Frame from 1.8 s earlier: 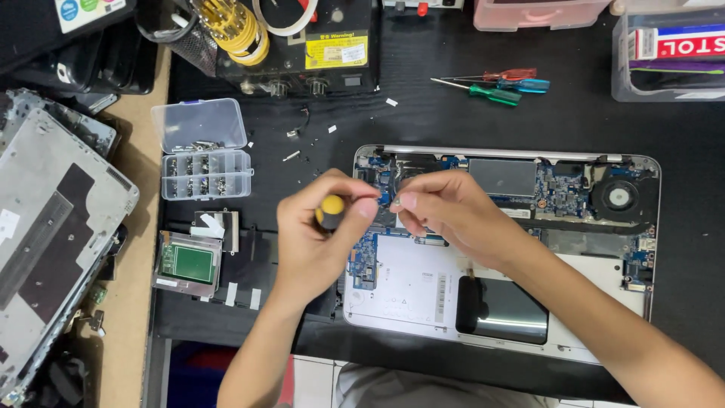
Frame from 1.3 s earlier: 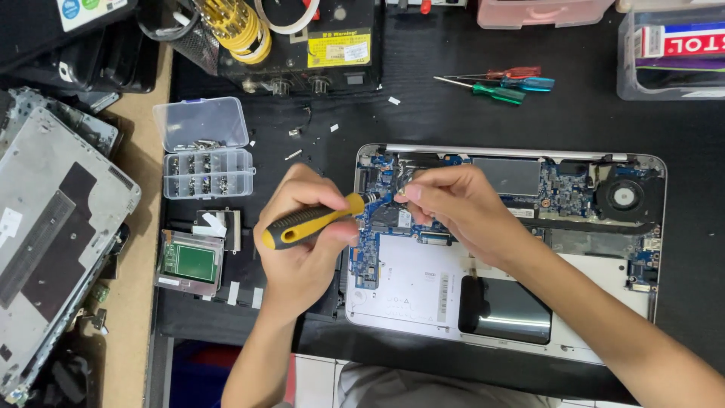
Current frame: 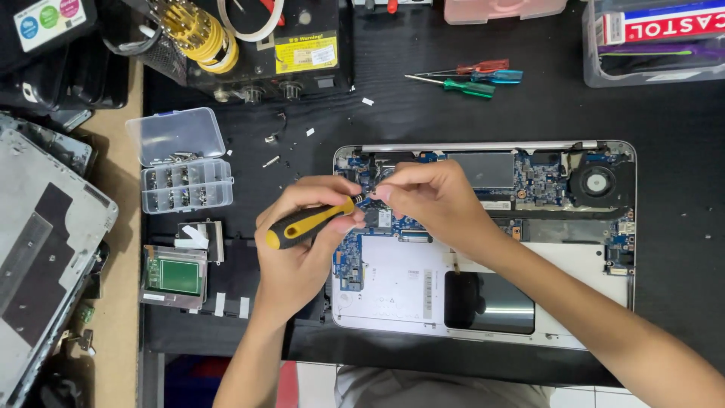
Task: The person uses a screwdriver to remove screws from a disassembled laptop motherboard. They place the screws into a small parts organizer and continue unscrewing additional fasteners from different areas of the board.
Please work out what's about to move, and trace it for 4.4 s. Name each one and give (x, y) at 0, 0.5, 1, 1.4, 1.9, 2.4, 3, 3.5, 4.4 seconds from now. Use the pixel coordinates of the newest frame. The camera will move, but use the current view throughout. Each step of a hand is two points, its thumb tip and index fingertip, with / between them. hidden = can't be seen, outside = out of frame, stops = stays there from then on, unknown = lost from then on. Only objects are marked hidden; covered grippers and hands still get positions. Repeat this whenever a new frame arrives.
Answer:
yellow and black screwdriver: (315, 221) (307, 222) (306, 216) (426, 174) (486, 176) (482, 183) (488, 193) (520, 190) hidden
left hand: (353, 214)/(344, 203) (348, 212)/(339, 201) (354, 214)/(345, 198) (464, 198)/(464, 181) (516, 194)/(511, 187) (513, 198)/(507, 183) (516, 205)/(513, 187) (532, 206)/(535, 196) (555, 191)/(547, 192)
right hand: (381, 191)/(367, 196) (382, 186)/(366, 197) (420, 154)/(402, 166) (625, 150)/(614, 150) (637, 162)/(632, 156) (628, 163)/(625, 161) (614, 170)/(611, 170) (599, 189)/(589, 155) (584, 170)/(543, 174)

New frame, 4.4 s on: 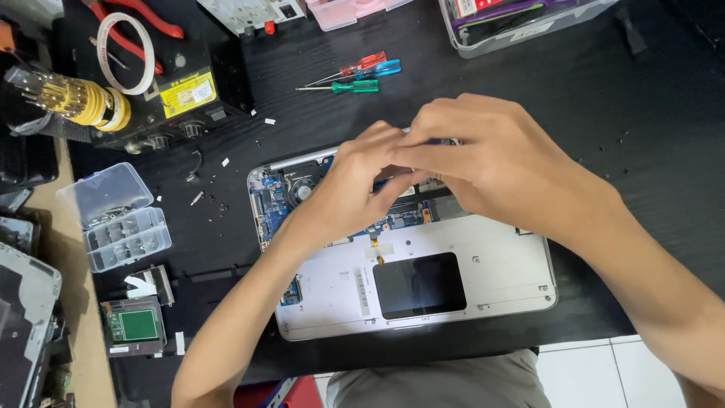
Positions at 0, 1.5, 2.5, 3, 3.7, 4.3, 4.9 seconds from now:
yellow and black screwdriver: hidden (412, 156) (431, 157) (421, 168) (434, 157) (411, 149) (445, 231)
left hand: (426, 168)/(420, 170) (423, 170)/(433, 157) (453, 188)/(422, 164) (449, 185)/(425, 163) (441, 174)/(413, 171) (430, 173)/(422, 164) (402, 230)/(411, 229)
right hand: (443, 142)/(397, 156) (405, 144)/(397, 149) (414, 157)/(415, 152) (417, 153)/(413, 163) (417, 162)/(414, 159) (429, 192)/(413, 121) (537, 74)/(535, 66)

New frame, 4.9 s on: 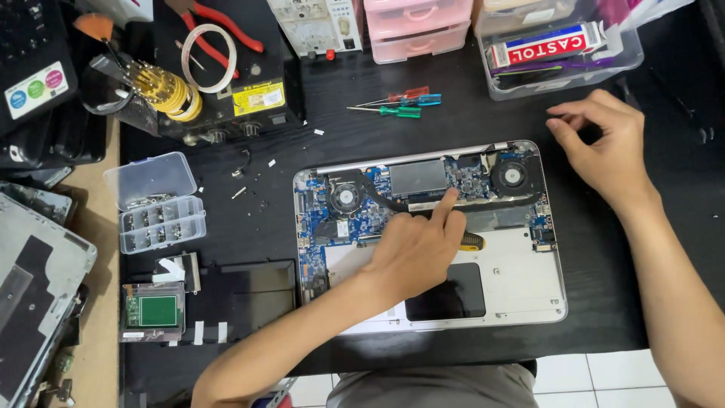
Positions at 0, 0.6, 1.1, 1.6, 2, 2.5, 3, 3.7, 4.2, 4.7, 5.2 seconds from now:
yellow and black screwdriver: (468, 241) (464, 239) (369, 216) (265, 191) (174, 169) (232, 195) (243, 192) (234, 194) (230, 203) (221, 199) (364, 339)
left hand: (428, 239)/(437, 237) (428, 242)/(446, 217) unknown
right hand: (551, 119)/(550, 112) (541, 129)/(542, 119) (533, 131)/(533, 120) (532, 137)/(529, 126) (517, 150)/(513, 131) (540, 154)/(540, 133) (515, 163)/(513, 139) (516, 162)/(514, 138) (518, 162)/(514, 137) (512, 155)/(509, 144) (378, 278)/(352, 284)

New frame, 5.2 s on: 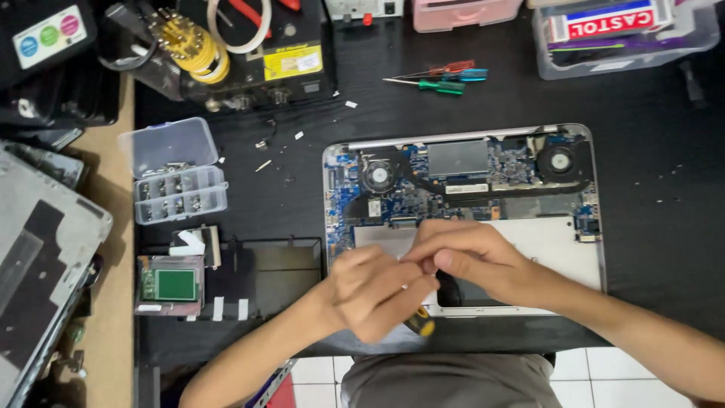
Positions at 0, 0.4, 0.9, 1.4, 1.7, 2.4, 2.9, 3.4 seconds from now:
yellow and black screwdriver: (418, 321) (417, 295) (418, 288) (398, 278) (395, 278) (414, 290) (421, 296) (402, 283)
left hand: (429, 281)/(425, 278) (420, 260)/(428, 264) (417, 254)/(428, 254) (422, 238)/(427, 240) (429, 237)/(430, 227) (418, 248)/(433, 236) (417, 254)/(436, 251) (422, 243)/(428, 239)
right hand: (438, 258)/(402, 264) (433, 251)/(418, 255) (432, 243)/(415, 251) (433, 241)/(416, 246) (435, 236)/(422, 236) stops

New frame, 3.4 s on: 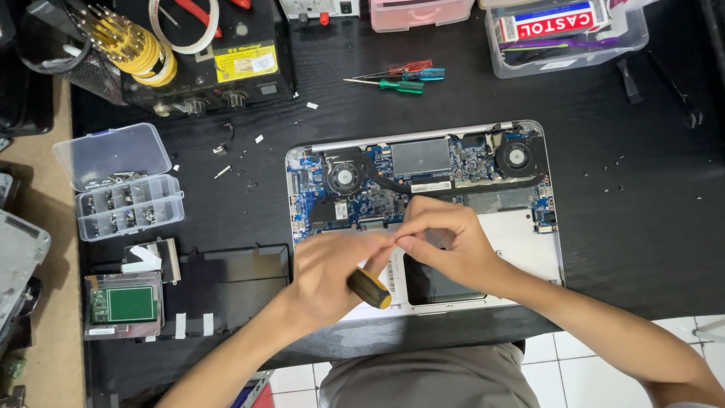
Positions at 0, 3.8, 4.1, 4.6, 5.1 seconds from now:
yellow and black screwdriver: (368, 288) (366, 284) (364, 297) (379, 319) (382, 315)
left hand: (387, 246)/(392, 241) (354, 247)/(355, 273) (380, 249)/(364, 279) (391, 280)/(404, 271) (388, 271)/(406, 267)
right hand: (398, 240)/(390, 238) (692, 362)/(685, 335) (523, 325)/(514, 301) (405, 270)/(395, 259) (404, 264)/(395, 263)

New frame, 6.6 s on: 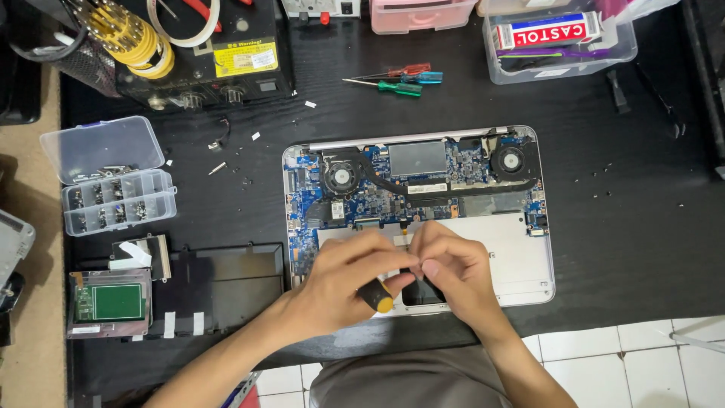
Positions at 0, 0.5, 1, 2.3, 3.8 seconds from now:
yellow and black screwdriver: (375, 296) (378, 294) (372, 288) (354, 275) (382, 292)
left hand: (410, 269)/(417, 264) (412, 273)/(414, 266) (407, 269)/(414, 261) (404, 295)/(384, 266) (402, 290)/(406, 285)
right hand: (418, 261)/(418, 275) (424, 271)/(407, 276) (416, 264)/(403, 270) (435, 248)/(429, 257) (443, 245)/(434, 237)

